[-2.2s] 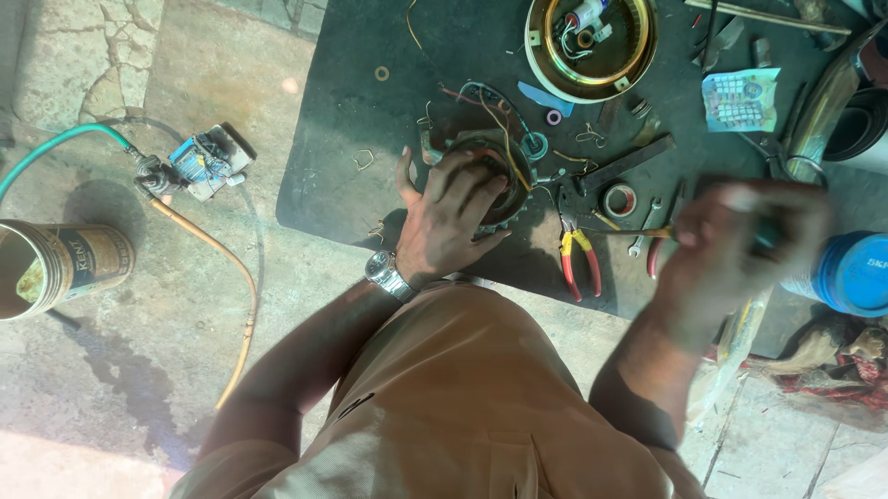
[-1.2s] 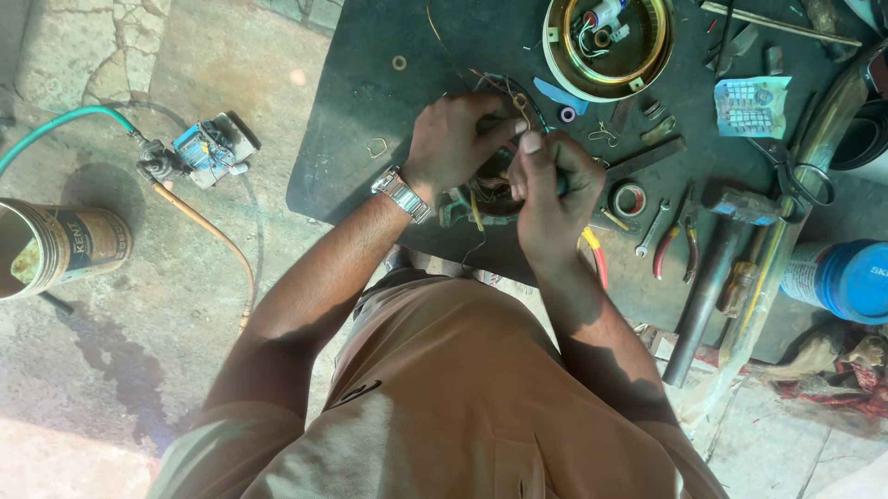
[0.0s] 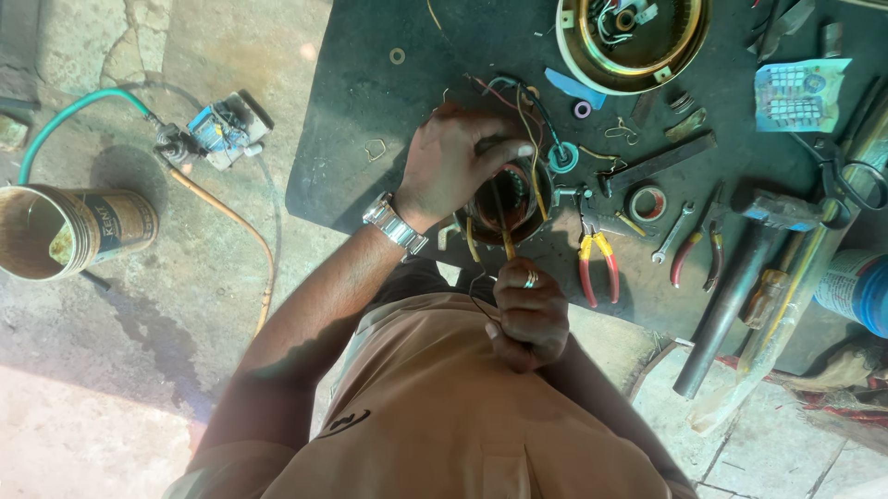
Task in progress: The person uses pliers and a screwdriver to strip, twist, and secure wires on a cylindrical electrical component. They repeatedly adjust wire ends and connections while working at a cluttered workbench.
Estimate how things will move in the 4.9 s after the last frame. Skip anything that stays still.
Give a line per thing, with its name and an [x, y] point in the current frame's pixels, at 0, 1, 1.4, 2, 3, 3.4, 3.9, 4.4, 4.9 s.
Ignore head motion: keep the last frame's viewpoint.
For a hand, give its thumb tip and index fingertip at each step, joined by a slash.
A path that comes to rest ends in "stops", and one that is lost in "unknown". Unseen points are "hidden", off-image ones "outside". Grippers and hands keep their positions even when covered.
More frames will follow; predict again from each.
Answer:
green-handled screwdriver: [511, 252] [621, 375] [555, 224] [584, 208] [724, 267] [715, 262] [723, 256] [720, 253] [712, 252]
black wire with beige sleeve: [475, 281] [475, 281] [475, 281] [475, 281] [475, 281] [493, 146] [501, 160] [522, 205] [522, 205]
short yellow insulation sleeve: [472, 241] [472, 241] [472, 241] [472, 241] [472, 241] [469, 200] [462, 205] [131, 103] [387, 171]
left hand: [531, 150]/[517, 139] [501, 129]/[502, 125] [514, 152]/[508, 145] [520, 158]/[508, 156] [462, 255]/[485, 231] [470, 196]/[465, 194] [467, 196]/[469, 192] [163, 92]/[174, 117] [398, 181]/[384, 163]
right hand: [491, 327]/[523, 331] [688, 423]/[665, 406] [536, 206]/[553, 185] [568, 181]/[573, 179] [790, 258]/[770, 240] [762, 259]/[746, 242] [765, 257]/[747, 244] [754, 242]/[741, 231] [750, 242]/[731, 236]

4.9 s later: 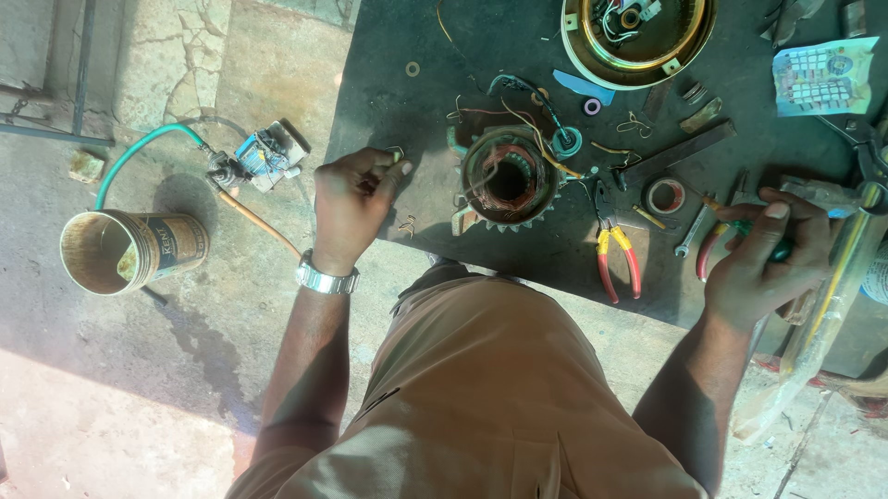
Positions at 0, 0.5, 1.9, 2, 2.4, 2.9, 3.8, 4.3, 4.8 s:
green-handled screwdriver: [728, 218] [731, 226] [750, 190] [740, 193] [705, 186] stops
red and yellow combination pliers: [609, 233] [609, 233] [609, 233] [609, 233] [613, 226] [626, 230] [522, 245] [511, 224] [506, 227]
black wire with beige sleeve: [488, 173] [475, 176] [454, 189] [449, 192] [433, 194] [457, 179] [455, 161] [480, 195] [475, 206]
short yellow insulation sleeve: [397, 158] [489, 74] stops
left hand: [405, 166]/[392, 150] [482, 201]/[472, 188] [463, 198]/[464, 191] [462, 199]/[463, 192] [463, 199]/[464, 196] [478, 188]/[476, 180] [471, 173]/[475, 167] [478, 199]/[488, 190] [463, 201]/[475, 195]
right hand: [781, 207]/[762, 202] [754, 205]/[736, 207] [740, 224]/[732, 206] [725, 231]/[721, 213] [597, 257]/[632, 220] [622, 269]/[605, 239] [554, 267]/[529, 263] [529, 251]/[509, 247] [504, 272]/[493, 260]

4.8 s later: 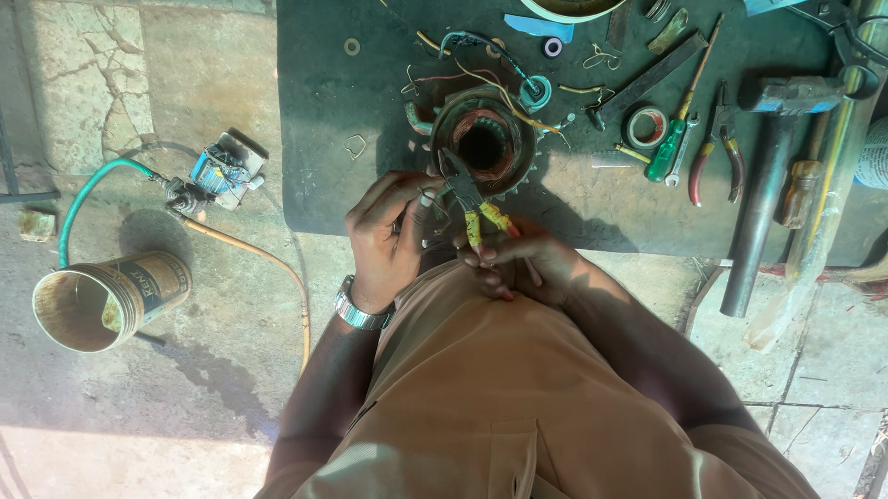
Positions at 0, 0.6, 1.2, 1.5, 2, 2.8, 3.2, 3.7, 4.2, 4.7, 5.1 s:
red and yellow combination pliers: [476, 208] [471, 223] [491, 226] [555, 196] [572, 172] [616, 165] [638, 176] [665, 210] [662, 222] [639, 204] [658, 190]
black wire with beige sleeve: [433, 201] [376, 191] [352, 176] [390, 177] [474, 217] [487, 202] [411, 132] [393, 36] outside stops
left hand: [424, 191]/[435, 181] [398, 184]/[409, 190] [364, 184]/[380, 187] [405, 192]/[426, 198] [493, 245]/[493, 216] [479, 217]/[478, 209] [394, 181]/[389, 168] [383, 40]/[382, 35] [405, 73]/[396, 58] [514, 166]/[529, 129] [514, 141]/[520, 130]
right hand: [483, 254]/[471, 242] [473, 242]/[472, 220] [498, 252]/[483, 245] [537, 233]/[529, 201] [516, 219]/[535, 177] [554, 199]/[582, 155] [592, 205]/[610, 170] [621, 229]/[628, 211] [618, 245]/[635, 211] [599, 235]/[609, 204] [616, 228]/[629, 188]

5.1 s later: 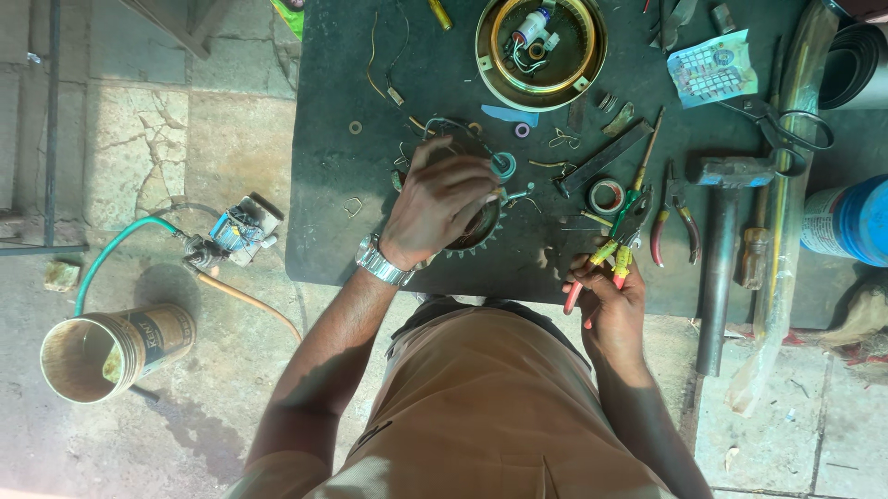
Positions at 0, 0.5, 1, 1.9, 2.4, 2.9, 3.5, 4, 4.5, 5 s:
red and yellow combination pliers: [617, 244] [621, 236] [575, 239] [505, 232] [508, 234] [515, 237] stops
left hand: [488, 200]/[493, 190] [468, 184]/[475, 179] [470, 177]/[467, 171] [466, 184]/[476, 174] [475, 187]/[483, 178] [476, 193]/[482, 184] [471, 199]/[479, 188] [469, 198]/[477, 189] [467, 198]/[469, 188] [472, 194]/[477, 182]
right hand: [586, 278]/[595, 243] [592, 270]/[600, 235] [570, 260]/[553, 243] [519, 240]/[486, 247] [526, 278]/[482, 246] [509, 276]/[511, 276] [517, 253]/[497, 260] [528, 253]/[494, 265] [535, 241]/[510, 255] [520, 259]/[507, 273]

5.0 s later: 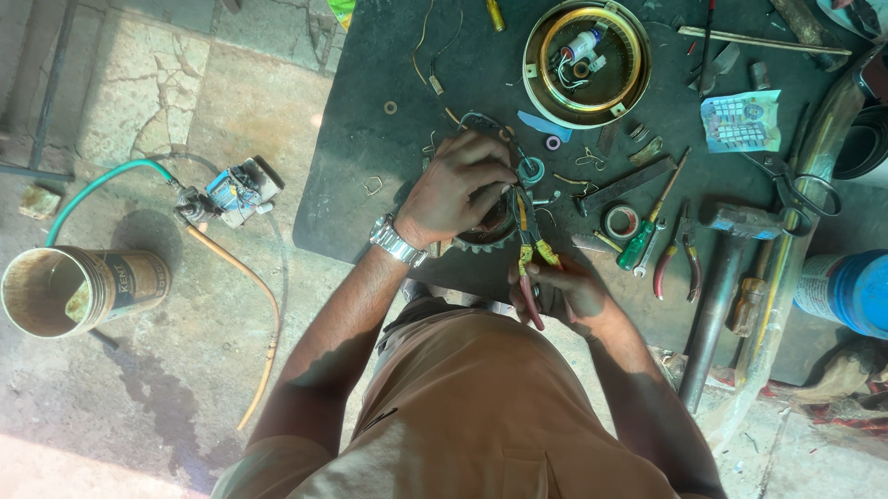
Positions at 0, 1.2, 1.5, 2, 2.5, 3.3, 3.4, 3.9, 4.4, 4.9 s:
red and yellow combination pliers: [531, 241] [534, 236] [534, 254] [575, 266] [585, 265] [593, 252] [592, 248] [589, 237] [586, 230] [590, 252]
short yellow insulation sleeve: [522, 212] [509, 201] [511, 195] [555, 197] [587, 194] stops
left hand: [501, 193]/[510, 182] [497, 187]/[507, 177] [494, 185]/[503, 174] [495, 181]/[503, 169] [507, 180]/[507, 166] [479, 158]/[473, 158] [475, 164]/[469, 162] [484, 180]/[476, 176] [503, 202]/[506, 195] [522, 201]/[525, 193]
right hand: [532, 268]/[515, 280] [536, 260]/[521, 254] [541, 270]/[516, 253] [565, 288]/[554, 269] [577, 285]/[568, 265] [582, 274]/[571, 253] [581, 270]/[571, 250] [578, 257]/[569, 239] [582, 250]/[596, 223] [555, 210]/[559, 191]

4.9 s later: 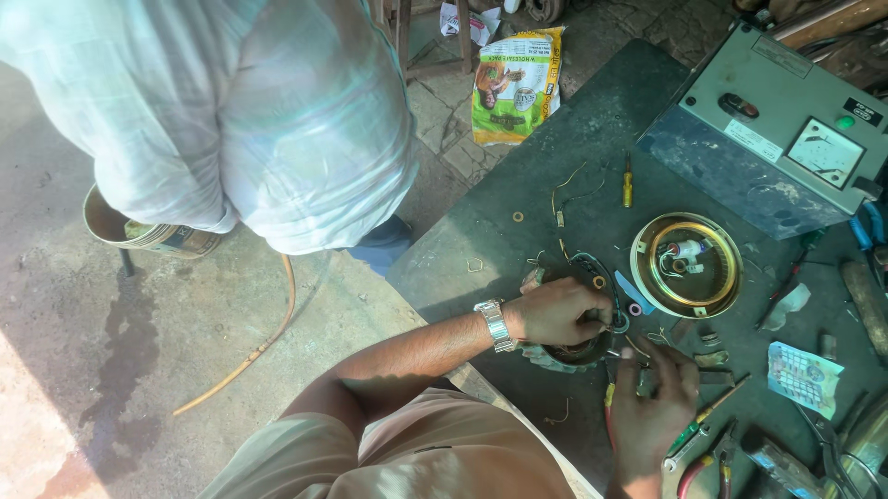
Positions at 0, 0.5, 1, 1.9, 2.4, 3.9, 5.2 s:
red and yellow combination pliers: [612, 388] [612, 388] [612, 388] [612, 388] [612, 388] [612, 388] [616, 366]
left hand: [599, 331]/[603, 325] [601, 325]/[609, 324] [608, 316]/[626, 309] [616, 311]/[627, 301] [604, 309]/[624, 312] [607, 324]/[604, 322] [614, 316]/[618, 314]
right hand: [628, 353]/[639, 339] [613, 336]/[616, 335] [628, 340]/[630, 324] [609, 329]/[627, 311] [645, 334]/[648, 332] [589, 371]/[592, 360] [607, 379]/[591, 377]

